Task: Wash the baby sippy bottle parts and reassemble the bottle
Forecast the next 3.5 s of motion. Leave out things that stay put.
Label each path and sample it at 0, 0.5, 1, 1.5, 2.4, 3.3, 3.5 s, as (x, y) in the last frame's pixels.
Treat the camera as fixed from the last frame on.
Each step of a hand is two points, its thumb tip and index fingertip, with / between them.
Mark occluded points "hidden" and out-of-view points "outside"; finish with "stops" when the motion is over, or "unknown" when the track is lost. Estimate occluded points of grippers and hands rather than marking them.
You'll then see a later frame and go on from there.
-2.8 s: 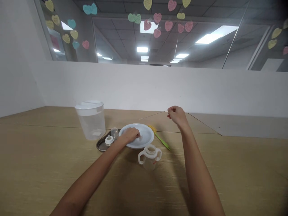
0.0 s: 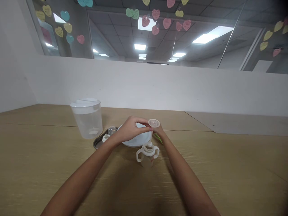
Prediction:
weighted straw with round translucent disc: (153, 125) (153, 133) (147, 141) (147, 141) (149, 147) stops
white screw collar with nipple: (106, 138) (106, 138) (106, 138) (106, 139) (105, 139) (133, 117) (134, 114)
left hand: (154, 129)/(155, 128) (152, 137)/(153, 138) (148, 145)/(151, 144) (143, 141)/(147, 140) (105, 138)/(105, 138) (132, 115)/(135, 114) (134, 110)/(139, 108)
right hand: (147, 128)/(149, 130) (156, 113)/(157, 115) (148, 145)/(149, 141) (151, 145)/(152, 143) (148, 145)/(150, 142) (132, 124)/(129, 115) (133, 118)/(132, 112)

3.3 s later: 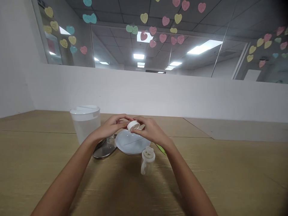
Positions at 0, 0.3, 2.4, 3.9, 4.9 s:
white screw collar with nipple: (133, 125) (135, 122) (131, 119) (135, 120) (137, 127)
left hand: (132, 122)/(135, 121) (134, 118)/(138, 116) (130, 117)/(132, 113) (140, 125)/(139, 114) (137, 132)/(142, 120)
right hand: (132, 132)/(129, 122) (133, 125)/(132, 119) unknown

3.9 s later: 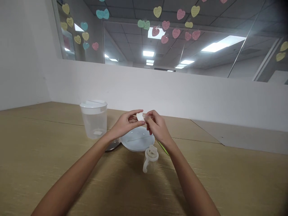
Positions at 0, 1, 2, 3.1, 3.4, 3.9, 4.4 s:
white screw collar with nipple: (141, 117) (142, 124) (141, 118) (141, 118) (153, 137) (153, 150) (154, 153)
left hand: (145, 122)/(144, 111) (142, 129)/(148, 118) (143, 125)/(145, 112) (142, 125)/(144, 108) (146, 158)/(155, 138) (149, 164)/(154, 150) (149, 165)/(157, 152)
right hand: (145, 117)/(146, 119) (147, 115)/(147, 125) (144, 117)/(144, 116) (147, 120)/(143, 115) (155, 133)/(158, 134) (152, 144)/(158, 144) (153, 147)/(157, 145)

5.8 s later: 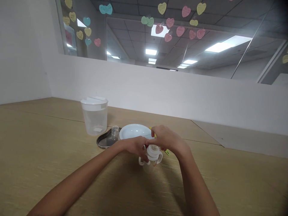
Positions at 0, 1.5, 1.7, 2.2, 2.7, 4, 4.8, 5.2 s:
right hand: (149, 142)/(153, 140) (150, 142)/(153, 147) (153, 146)/(154, 143) (152, 143)/(150, 142) (155, 147)/(148, 139) (148, 151)/(148, 141) (151, 154)/(148, 147) (150, 155)/(151, 147)

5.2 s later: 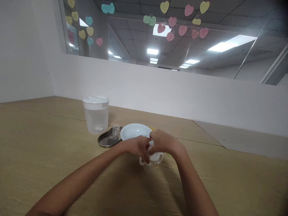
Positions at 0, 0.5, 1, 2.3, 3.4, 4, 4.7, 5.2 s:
clear sippy bottle with white handles: (151, 161) (148, 162) (145, 162) (145, 159) stops
white screw collar with nipple: (154, 155) (150, 154) (146, 152) stops
clear dome bottle cap: (116, 131) (116, 131) (116, 132) (149, 139) (150, 142) stops
left hand: (149, 165)/(152, 153) (113, 125)/(116, 118) (116, 130)/(117, 126) (147, 145)/(154, 127) (146, 151)/(156, 133) (145, 149)/(154, 133) (147, 156)/(151, 144) (145, 158)/(151, 145)
right hand: (151, 155)/(152, 147) (147, 151)/(149, 145) (147, 148)/(147, 144) (154, 147)/(151, 138) (155, 149)/(153, 146) (153, 151)/(155, 145) (148, 146)/(150, 143) (149, 148)/(150, 143)

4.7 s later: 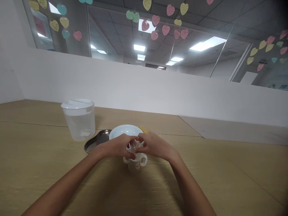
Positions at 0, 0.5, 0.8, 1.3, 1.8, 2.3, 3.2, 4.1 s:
clear sippy bottle with white handles: (135, 163) (135, 163) (135, 163) (127, 165) stops
white screw collar with nipple: (137, 155) (137, 155) (137, 155) (137, 155) (137, 155) (137, 155) (128, 155) (128, 155)
clear dome bottle cap: (137, 146) (136, 147) (136, 149) (128, 151) (128, 150) (129, 149) (138, 131) (132, 142)
left hand: (136, 159)/(139, 147) (134, 161)/(139, 148) (131, 165)/(132, 136) (130, 167)/(125, 145) (130, 168)/(125, 144) (130, 167)/(126, 145) stops
right hand: (137, 150)/(139, 146) (137, 152)/(138, 146) (137, 152)/(135, 144) (126, 159)/(124, 148) (126, 156)/(124, 150) (127, 156)/(123, 148) (136, 136)/(138, 127) (128, 145)/(129, 141)

